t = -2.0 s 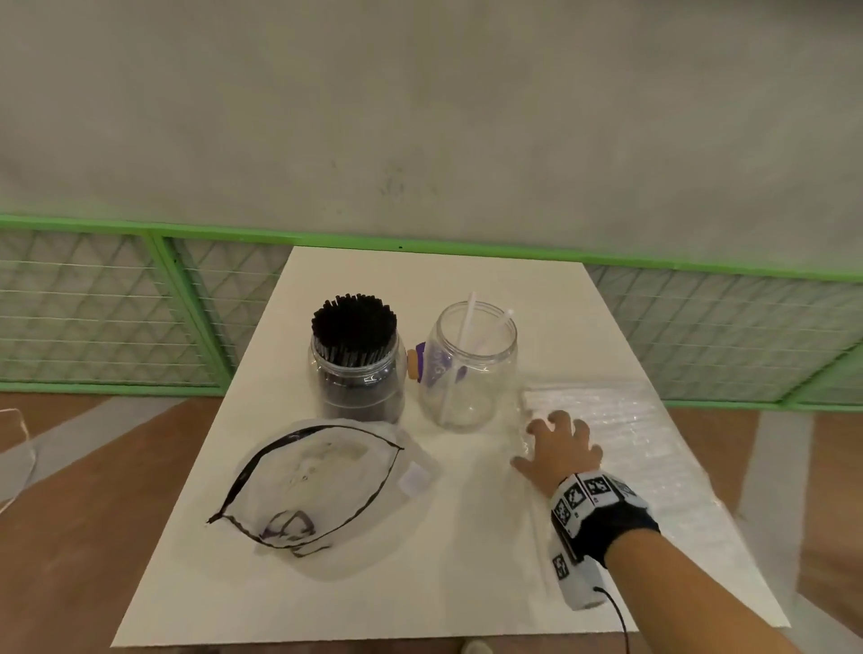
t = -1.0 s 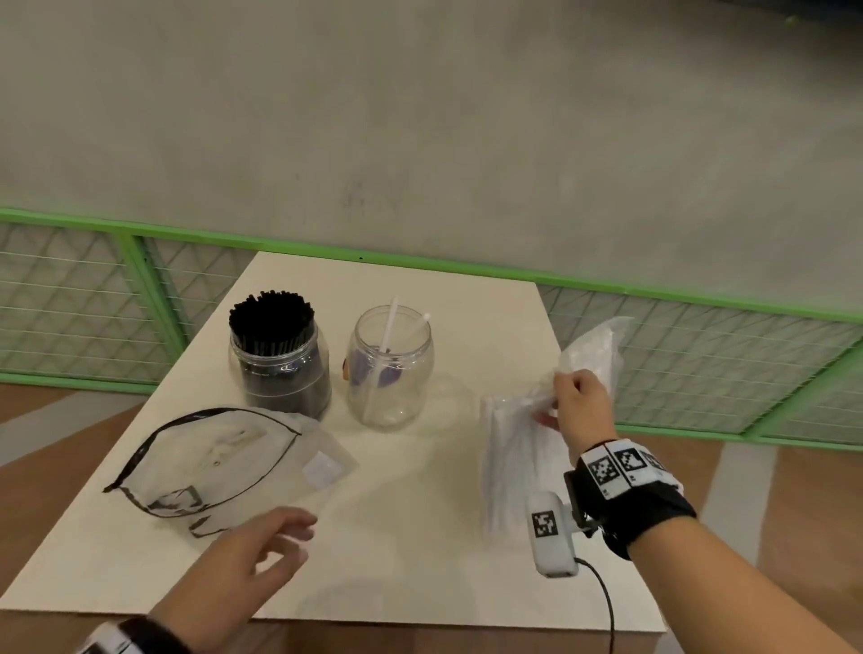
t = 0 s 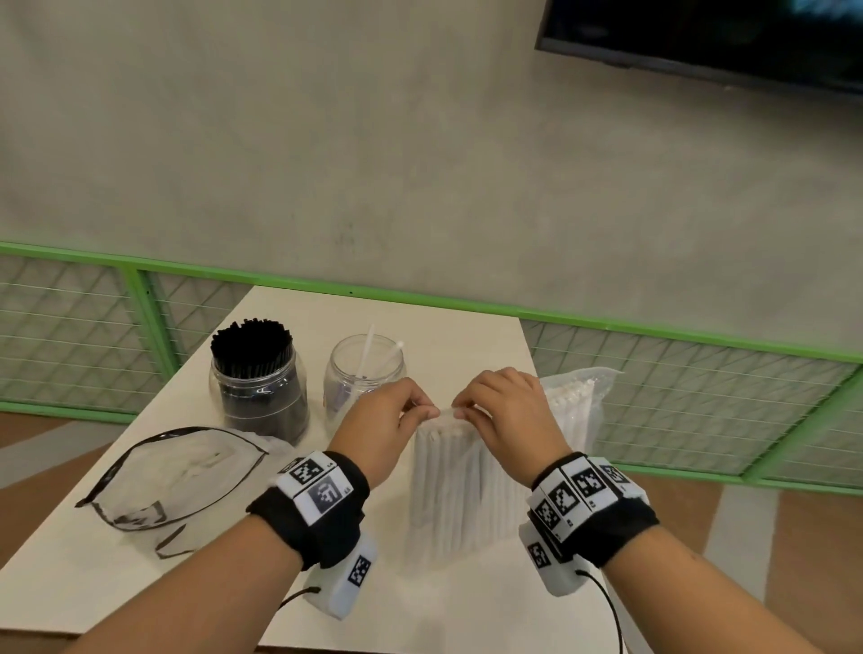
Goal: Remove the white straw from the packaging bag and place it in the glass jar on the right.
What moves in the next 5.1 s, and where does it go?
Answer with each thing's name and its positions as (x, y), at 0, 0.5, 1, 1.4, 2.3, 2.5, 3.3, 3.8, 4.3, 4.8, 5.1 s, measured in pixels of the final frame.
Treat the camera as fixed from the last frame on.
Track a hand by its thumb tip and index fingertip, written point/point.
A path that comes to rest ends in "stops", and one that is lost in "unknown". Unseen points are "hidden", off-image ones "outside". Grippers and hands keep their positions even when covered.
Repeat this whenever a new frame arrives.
clear zip bag of white straws: (492, 472) (467, 453) (490, 394) (478, 400) (257, 317) (248, 409) (248, 431) (226, 438) (221, 432) (210, 437) (208, 443)
left hand: (433, 405)/(430, 413) (343, 391)/(344, 402) (365, 461)/(372, 461) (355, 455)/(358, 461) outside/(0, 207) (49, 345)/(56, 349) (156, 407)/(171, 395) (145, 485)/(163, 418) (153, 455)/(158, 426) (147, 457)/(165, 436) (152, 454)/(154, 451)
right hand: (460, 406)/(456, 412) (612, 355)/(599, 356) (572, 255)/(550, 247) (545, 271)/(524, 267) (448, 213)/(440, 208) (396, 314)/(388, 315) (311, 426)/(288, 385) (275, 395)/(300, 426) (246, 484)/(247, 471) (229, 462)/(232, 450) (227, 488)/(238, 504)

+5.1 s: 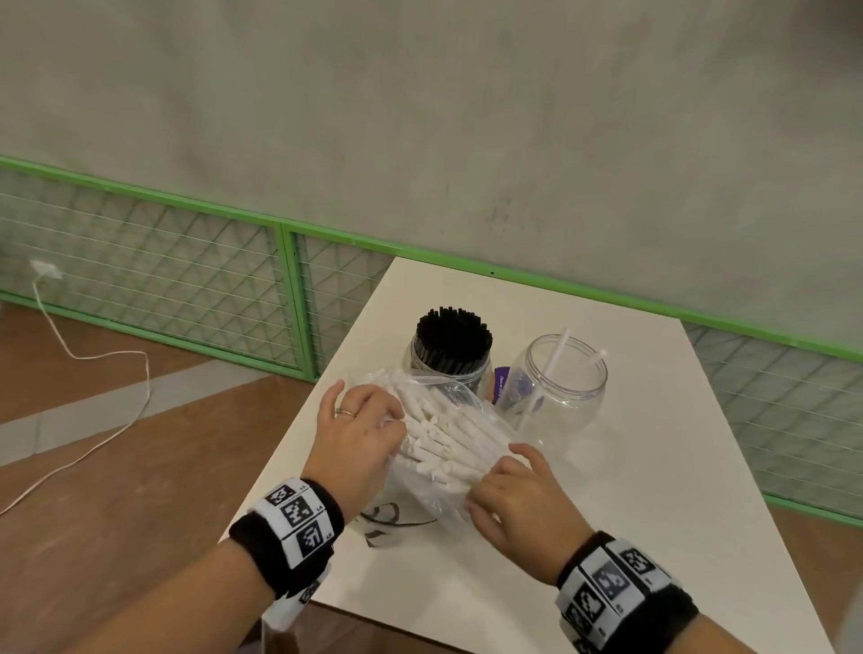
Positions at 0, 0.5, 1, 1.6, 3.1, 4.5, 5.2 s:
clear zip bag of white straws: (438, 448) (429, 446) (431, 447) (461, 442) (438, 456) (476, 444) (444, 457)
bunch of white wrapped straws: hidden hidden (493, 438) (655, 308) (570, 380) hidden hidden
bunch of white wrapped straws: hidden hidden hidden hidden (439, 445) (569, 370) hidden
left hand: (379, 447)/(389, 449) (391, 489)/(397, 485) (393, 477)/(391, 480) (395, 479)/(395, 476) (403, 441)/(401, 360) (394, 427)/(398, 354) (409, 445)/(413, 370)
right hand: (468, 504)/(475, 520) (446, 498)/(462, 422) (472, 453)/(485, 444) (662, 259)/(682, 254) (432, 490)/(439, 426) (587, 321)/(637, 306) (461, 491)/(470, 406)

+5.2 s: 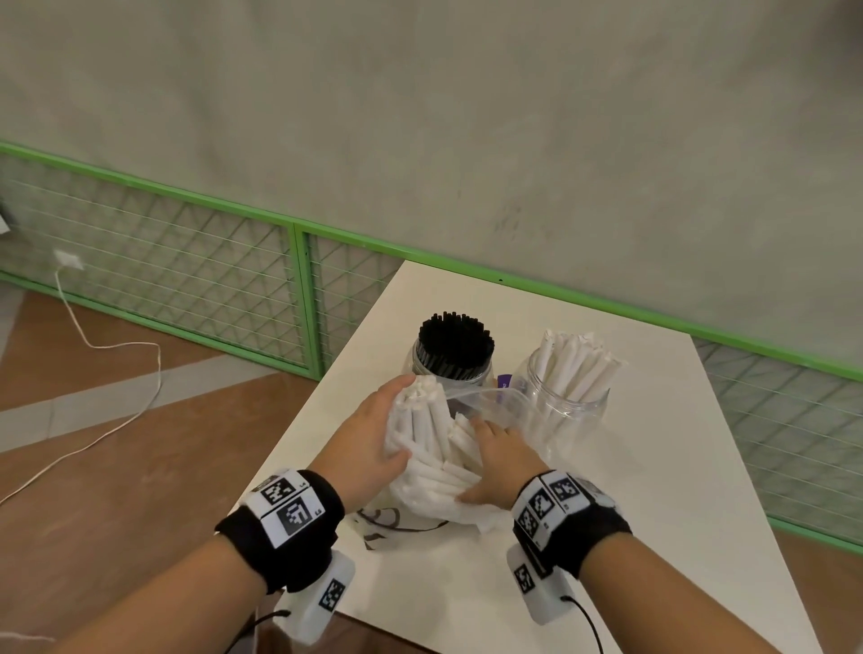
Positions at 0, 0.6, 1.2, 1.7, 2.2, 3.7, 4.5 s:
clear zip bag of white straws: (438, 461) (440, 462) (454, 455) (452, 453) (473, 453) (482, 455) (480, 453)
bunch of white wrapped straws: hidden (471, 428) (570, 379) (524, 419) (636, 320) (590, 356) (562, 368)
left hand: (404, 447)/(412, 373) (411, 424)/(404, 357) (407, 410)/(405, 349) (412, 413)/(413, 352) (408, 413)/(407, 350) stops
right hand: (456, 496)/(469, 411) (467, 459)/(463, 427) (525, 379)/(532, 371) (500, 411)/(508, 397) (625, 289)/(641, 279) (575, 335)/(594, 318) (557, 351)/(556, 328)

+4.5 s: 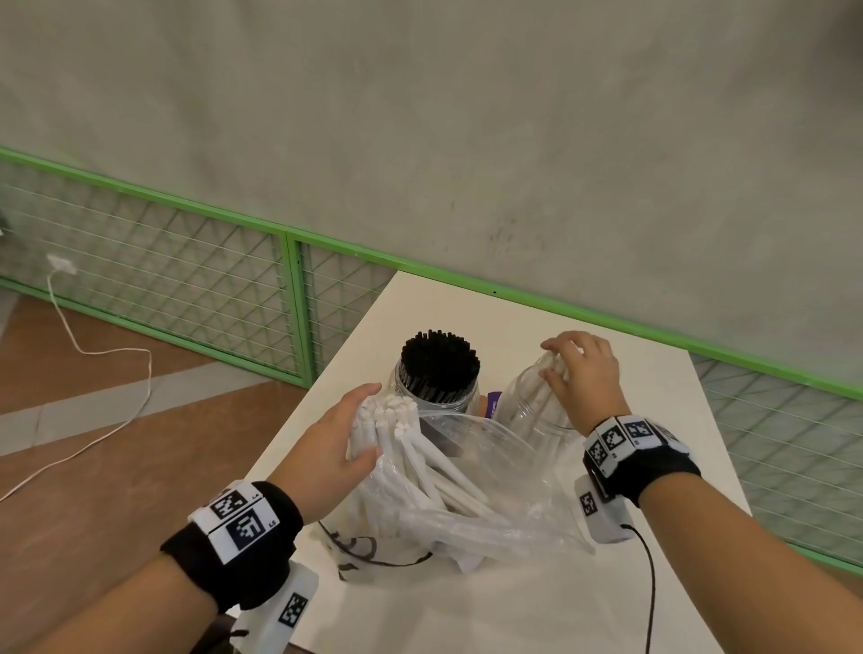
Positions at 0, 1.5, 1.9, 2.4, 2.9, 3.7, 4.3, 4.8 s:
clear zip bag of white straws: (458, 485) (412, 496) (411, 502) (426, 499) (460, 487) (463, 488) (462, 486) (422, 490)
bunch of white wrapped straws: hidden (407, 442) (451, 450) (500, 450) (649, 325) (543, 385) hidden hidden
left hand: (382, 443)/(381, 380) (376, 456)/(395, 393) (371, 421)/(371, 390) (378, 428)/(380, 388) (378, 423)/(379, 387) (379, 422)/(380, 386) (376, 423)/(377, 385) (376, 450)/(377, 389)
right hand: (545, 373)/(545, 349) (382, 473)/(389, 459) (426, 458)/(420, 447) (470, 449)/(473, 441) (625, 305)/(647, 294) (519, 352)/(532, 324) (534, 382)/(550, 349) (439, 505)/(432, 478)

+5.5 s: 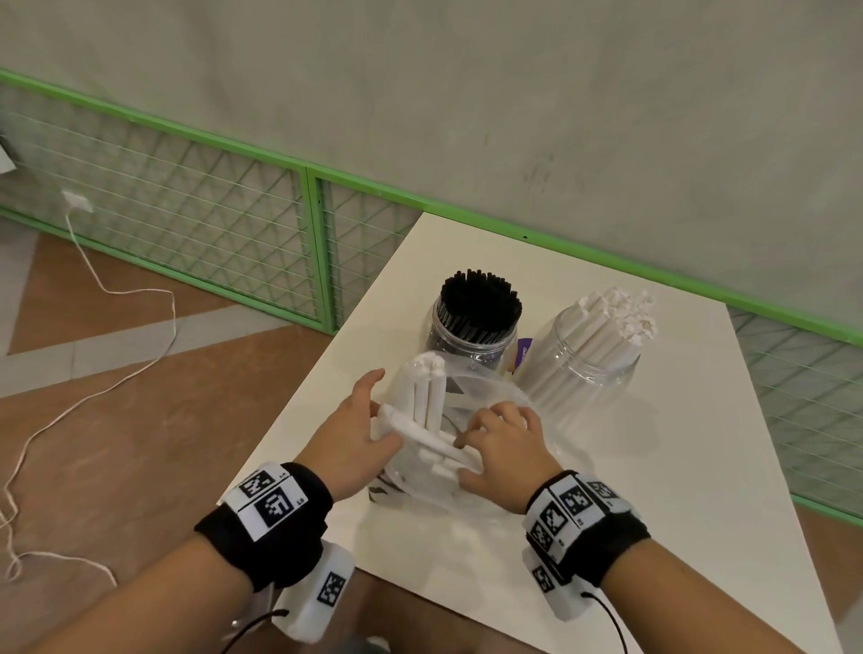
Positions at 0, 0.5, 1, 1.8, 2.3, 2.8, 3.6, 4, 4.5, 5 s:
clear zip bag of white straws: (445, 438) (445, 445) (451, 438) (454, 443) (453, 442) (452, 431) (455, 434) (462, 436) (488, 433) (496, 430)
bunch of white wrapped straws: (431, 440) (435, 437) (492, 397) (490, 397) (463, 368) (476, 373) (471, 404) (457, 401) (619, 310) (646, 292)
left hand: (399, 432)/(384, 365) (398, 443)/(399, 386) (397, 425)/(395, 385) (392, 335)/(411, 342) (415, 358)/(425, 363) (426, 362)/(418, 359) (434, 375)/(440, 331) (431, 381)/(446, 347) (429, 371)/(441, 342) (432, 373)/(444, 344)
right hand: (449, 469)/(451, 437) (447, 466)/(454, 445) (488, 413)/(504, 422) (473, 422)/(488, 428) (415, 398)/(445, 360) (445, 373)/(451, 349) (439, 425)/(438, 407) (423, 417)/(430, 393) (614, 269)/(622, 270) (635, 256)/(637, 259)

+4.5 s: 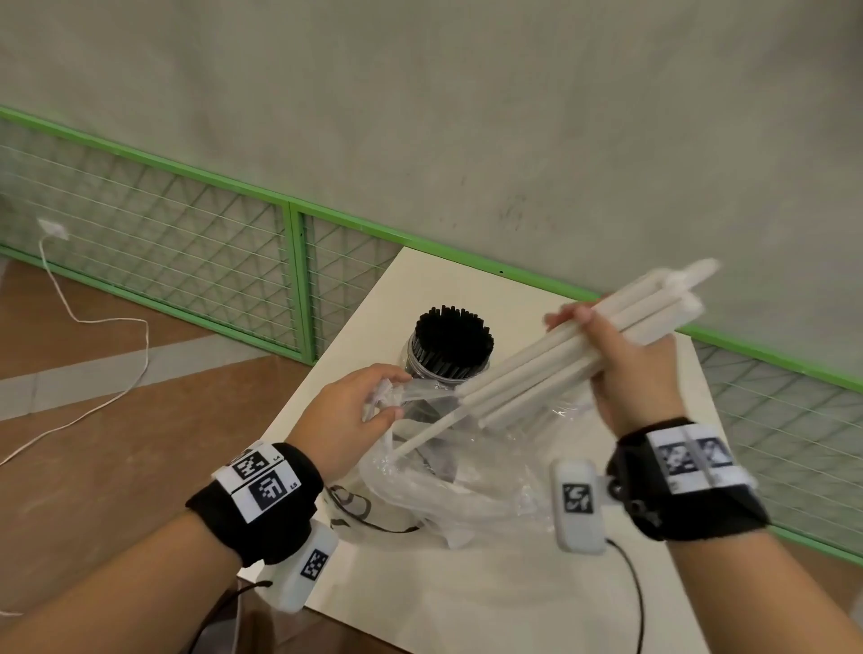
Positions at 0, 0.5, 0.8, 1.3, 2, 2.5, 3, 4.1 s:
clear zip bag of white straws: (458, 469) (466, 467) (464, 465) (465, 463) (461, 459) (437, 468) (429, 477) (449, 483)
bunch of white wrapped straws: (577, 351) (607, 331) (566, 372) (549, 367) (543, 364) hidden hidden hidden
small bunch of white wrapped straws: hidden hidden hidden hidden hidden (415, 462) (431, 477) (446, 494)
left hand: (401, 408)/(413, 379) (404, 409)/(415, 381) (400, 410)/(414, 381) (401, 409)/(414, 382) (401, 407)/(413, 380) (398, 421)/(402, 389) (392, 439)/(399, 406) (403, 457)/(412, 424)
right hand: (572, 312)/(577, 314) (596, 297)/(598, 300) (588, 296)/(619, 273) (548, 339)/(551, 319) (540, 348)/(552, 321) (447, 470)/(428, 449) (464, 476)/(471, 470) (447, 521)/(452, 478)

